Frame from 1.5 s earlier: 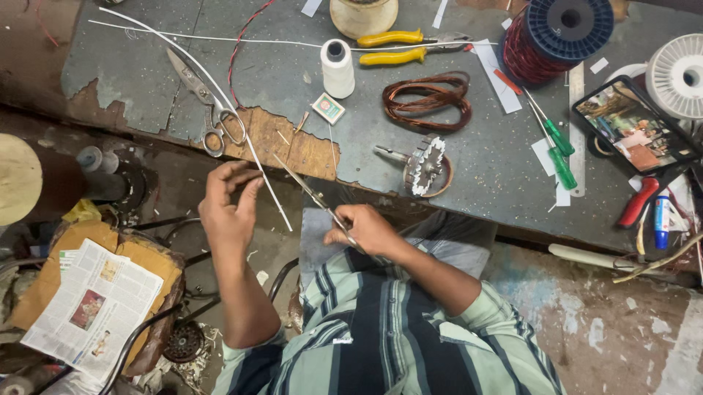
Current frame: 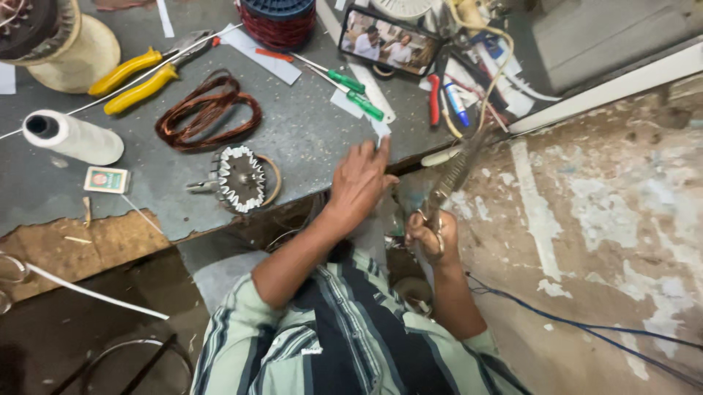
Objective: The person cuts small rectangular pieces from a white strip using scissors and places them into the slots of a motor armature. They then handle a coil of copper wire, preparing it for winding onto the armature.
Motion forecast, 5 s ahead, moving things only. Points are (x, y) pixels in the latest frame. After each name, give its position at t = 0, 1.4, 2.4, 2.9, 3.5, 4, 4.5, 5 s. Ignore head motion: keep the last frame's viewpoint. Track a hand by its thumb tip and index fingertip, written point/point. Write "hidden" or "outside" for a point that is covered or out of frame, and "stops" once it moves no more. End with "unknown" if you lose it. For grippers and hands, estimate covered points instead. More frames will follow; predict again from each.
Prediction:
large steel scissors: (437, 197) (404, 215) (364, 200) (366, 201) (365, 203) (365, 204) (398, 196) (376, 207)
small white insulation piece: (381, 128) (369, 155) (355, 152) (347, 155) (355, 157) (355, 156) (353, 171) (352, 186)
left hand: (394, 181)/(387, 138) (353, 163)/(356, 153) (346, 155)/(346, 145) (347, 153)/(348, 144) (350, 157)/(348, 145) (349, 157)/(349, 147) (349, 200)/(357, 190) (348, 189)/(352, 171)
right hand: (414, 231)/(417, 232) (393, 231)/(387, 237) (361, 237)/(365, 237) (364, 234)/(371, 237) (365, 241)/(363, 237) (360, 237)/(365, 237) (384, 222)/(386, 224) (367, 240)/(370, 241)

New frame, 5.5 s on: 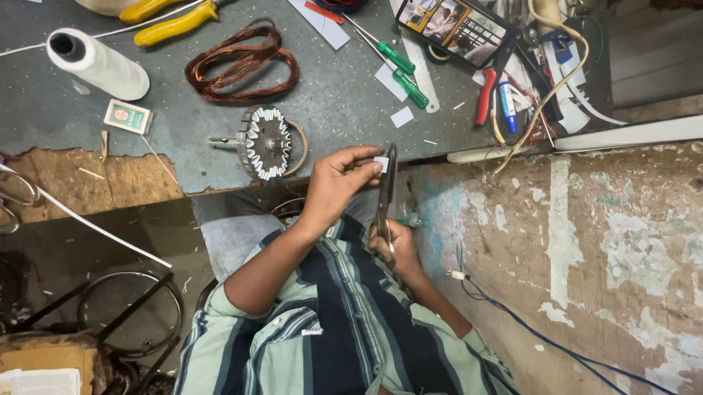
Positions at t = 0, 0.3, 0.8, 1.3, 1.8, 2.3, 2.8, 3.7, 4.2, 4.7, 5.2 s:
large steel scissors: (383, 205) (379, 206) (377, 209) (375, 204) (408, 129) (394, 111) stops
small white insulation piece: (381, 165) (374, 160) (373, 161) (366, 156) (368, 174) (344, 186) (305, 203) (266, 171) (262, 171) hidden hidden
left hand: (375, 167)/(379, 152) (371, 161)/(372, 148) (370, 161)/(372, 149) (363, 158)/(366, 146) (359, 178)/(363, 161) (335, 191)/(339, 173) (292, 208)/(292, 199) (243, 201)/(208, 166) (246, 203)/(210, 169) (247, 202)/(215, 167) (257, 199)/(223, 166)
right hand: (369, 239)/(374, 241) (370, 248)/(370, 241) (360, 248)/(371, 241) (362, 236)/(368, 239) (415, 164)/(421, 142) (350, 196)/(351, 176) (314, 205)/(312, 196) (270, 171)/(264, 159) (274, 184)/(258, 162) (271, 186)/(254, 169) (281, 168)/(271, 156)

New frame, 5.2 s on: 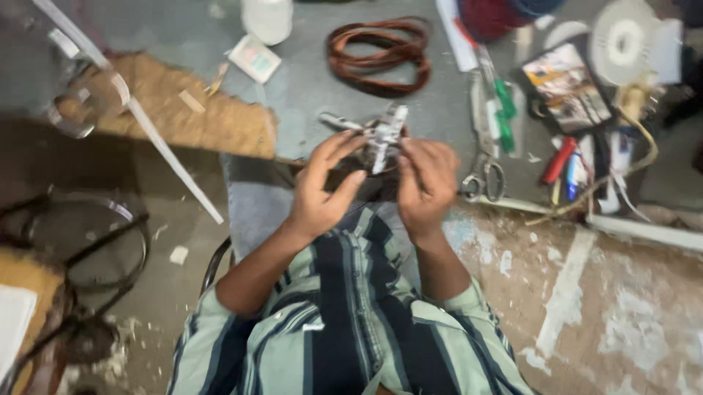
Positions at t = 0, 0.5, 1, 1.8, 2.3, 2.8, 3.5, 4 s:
large steel scissors: (483, 143) (483, 143) (483, 143) (433, 194) (427, 226) (433, 220) (436, 216) (455, 201)
small white insulation piece: hidden hidden (407, 211) (435, 185) (453, 177) (455, 175) (450, 170) (451, 169)
left hand: (359, 177)/(343, 134) (357, 166)/(342, 133) (395, 209)/(404, 200) (428, 183)/(432, 174) (447, 176)/(450, 166) (451, 175)/(454, 165) (448, 175)/(448, 159) (447, 175)/(453, 157)
right hand: (397, 156)/(399, 142) (379, 152)/(389, 144) (414, 224)/(427, 212) (414, 225)/(422, 216) (416, 259)/(406, 249) (412, 249)/(412, 247) (411, 246)/(412, 248) (421, 228)/(427, 217)

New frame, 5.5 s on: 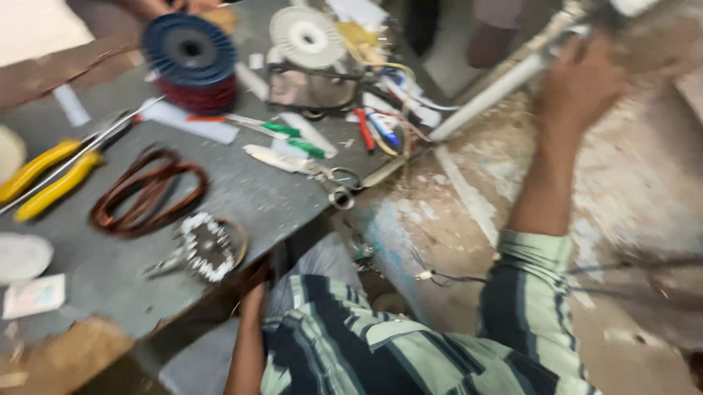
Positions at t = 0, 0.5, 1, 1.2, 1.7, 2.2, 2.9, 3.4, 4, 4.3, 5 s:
large steel scissors: (310, 168) (310, 168) (310, 168) (310, 168) (310, 168) (310, 168) (311, 200) (319, 277) stops
small white insulation piece: hidden hidden hidden hidden (274, 270) (275, 262) (273, 255) (274, 257) (279, 259) (279, 259) (210, 240)
long white insulation sheet: hidden (365, 170) (212, 136) (200, 149) (205, 162) (210, 192) (218, 195) (232, 199) (235, 200) (237, 201) (241, 202)
left hand: (270, 251)/(274, 240) (253, 253)/(256, 245) (245, 250)/(247, 243) (245, 251)/(248, 242) (275, 270)/(276, 262) (269, 269)/(271, 262) (271, 262)/(269, 255) (277, 259)/(274, 253) (281, 259)/(279, 255) (281, 260)/(278, 254) (283, 254)/(274, 244)
right hand: (579, 38)/(600, 27) (357, 158)/(357, 152) (240, 144)/(234, 126) (275, 180)/(272, 169) (325, 223)/(312, 229) (288, 254)/(289, 257) (331, 230)/(330, 209) (338, 302)/(337, 296) (332, 302)/(333, 296) (328, 299)/(335, 297) (337, 304)/(342, 299)

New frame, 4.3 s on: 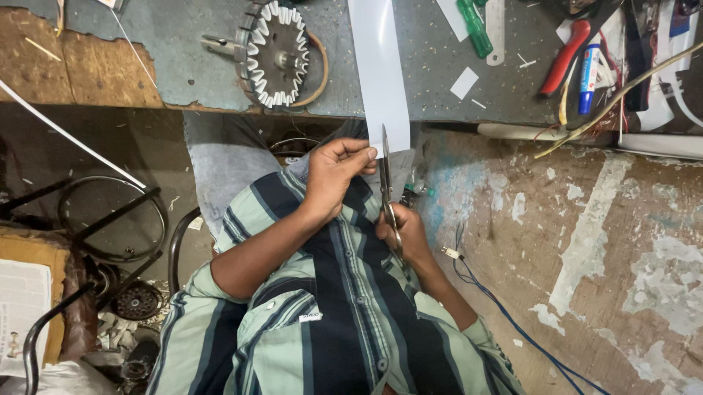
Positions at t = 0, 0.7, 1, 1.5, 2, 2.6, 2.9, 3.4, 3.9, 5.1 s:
small white insulation piece: (376, 153) (340, 51) stops
long white insulation sheet: (378, 55) (381, 60) (383, 68) (380, 69) (383, 70) (385, 67) (395, 70) stops
left hand: (369, 152)/(371, 145) (376, 149)/(375, 132) (377, 149)/(379, 137) (376, 146)/(377, 134) (373, 144)/(375, 132) (376, 144)/(373, 130) (379, 145)/(378, 129) (375, 141)/(376, 126) (376, 142)/(377, 127) (373, 123)/(372, 105)
right hand: (375, 223)/(382, 226) (378, 233)/(386, 233) (378, 233)/(382, 224) (375, 229)/(385, 228) (372, 228)/(379, 222) (376, 232)/(382, 228) (378, 230)/(383, 218) (375, 225)/(384, 224) (375, 222)/(379, 211) (368, 224)/(379, 220)

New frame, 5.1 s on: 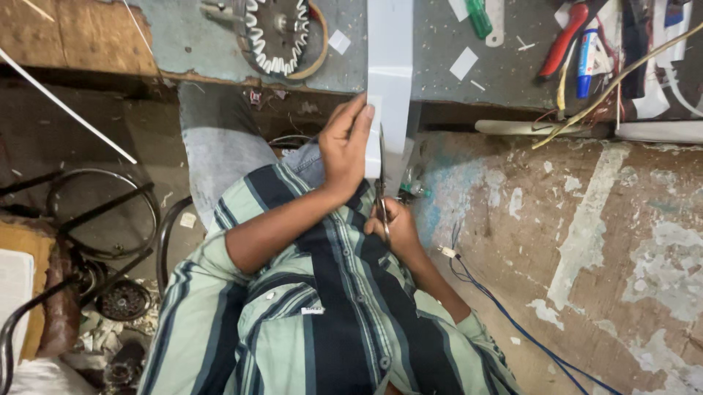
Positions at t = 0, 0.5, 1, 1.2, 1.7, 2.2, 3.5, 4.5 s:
large steel scissors: (381, 187) (380, 176) (391, 166) (384, 182) (389, 185) (390, 183) (415, 149) (420, 146)
long white insulation sheet: (390, 68) (389, 69) (409, 53) (404, 65) (411, 60) (437, 32) outside outside
left hand: (369, 117)/(368, 99) (370, 116)/(368, 102) (388, 114)/(388, 96) (387, 85)/(386, 66) (381, 96)/(384, 82) (409, 67)/(411, 51) (438, 20)/outside (445, 61)/(447, 36)
right hand: (362, 222)/(373, 218) (361, 215)/(367, 213) (371, 192)/(370, 187) (367, 196)/(371, 194) (363, 186)/(372, 170) (363, 202)/(377, 181) (392, 183)/(392, 170) (382, 179)/(392, 160)

